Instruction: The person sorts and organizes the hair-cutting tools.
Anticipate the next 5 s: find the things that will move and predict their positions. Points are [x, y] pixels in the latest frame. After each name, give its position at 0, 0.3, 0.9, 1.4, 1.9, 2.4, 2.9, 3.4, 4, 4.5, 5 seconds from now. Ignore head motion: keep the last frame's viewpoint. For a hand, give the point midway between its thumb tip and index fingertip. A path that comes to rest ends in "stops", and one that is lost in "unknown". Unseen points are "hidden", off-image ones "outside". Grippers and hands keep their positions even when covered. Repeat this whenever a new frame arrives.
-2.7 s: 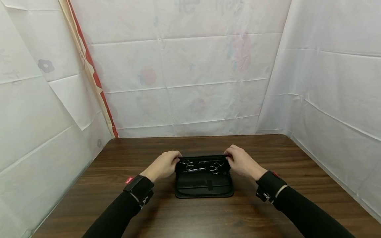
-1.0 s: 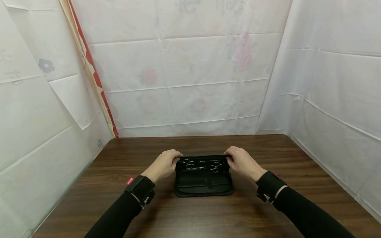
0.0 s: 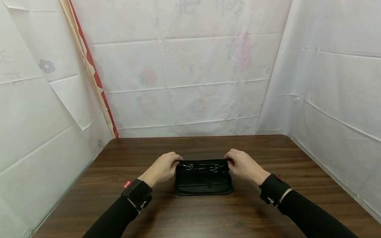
left hand: [175, 163] [176, 164] [175, 170] [174, 174] [176, 177] [179, 178] [179, 180] [180, 182] stops
right hand: [221, 162] [222, 164] [223, 170] [222, 174] [221, 176] [219, 176] [217, 178] [217, 179] [217, 183] stops

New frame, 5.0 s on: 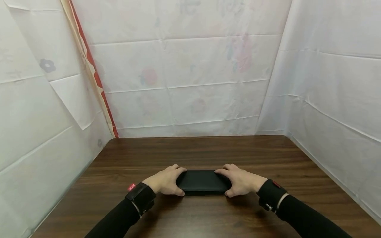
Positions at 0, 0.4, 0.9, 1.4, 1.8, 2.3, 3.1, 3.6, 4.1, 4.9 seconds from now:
left hand: [180, 183] [182, 181] [190, 180] stops
right hand: [215, 182] [214, 181] [213, 180] [213, 180] [217, 178] [224, 173] stops

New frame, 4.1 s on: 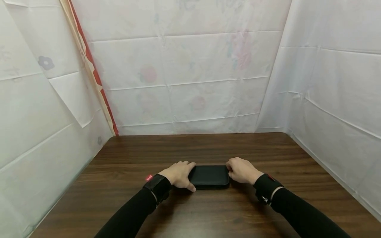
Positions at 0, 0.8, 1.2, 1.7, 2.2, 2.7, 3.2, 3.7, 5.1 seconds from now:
right hand: [227, 173] [226, 172] [227, 172] [227, 173] [227, 175] [228, 176] [228, 177] [228, 179] [229, 182]

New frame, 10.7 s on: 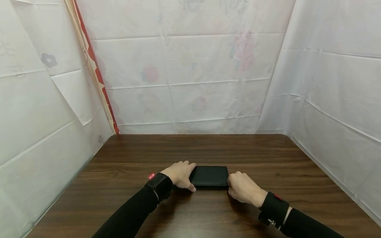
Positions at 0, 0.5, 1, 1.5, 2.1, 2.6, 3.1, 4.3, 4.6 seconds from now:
right hand: [228, 189] [228, 191] [228, 190] [218, 196] [218, 195] [216, 195] [214, 195] [211, 194] [210, 194]

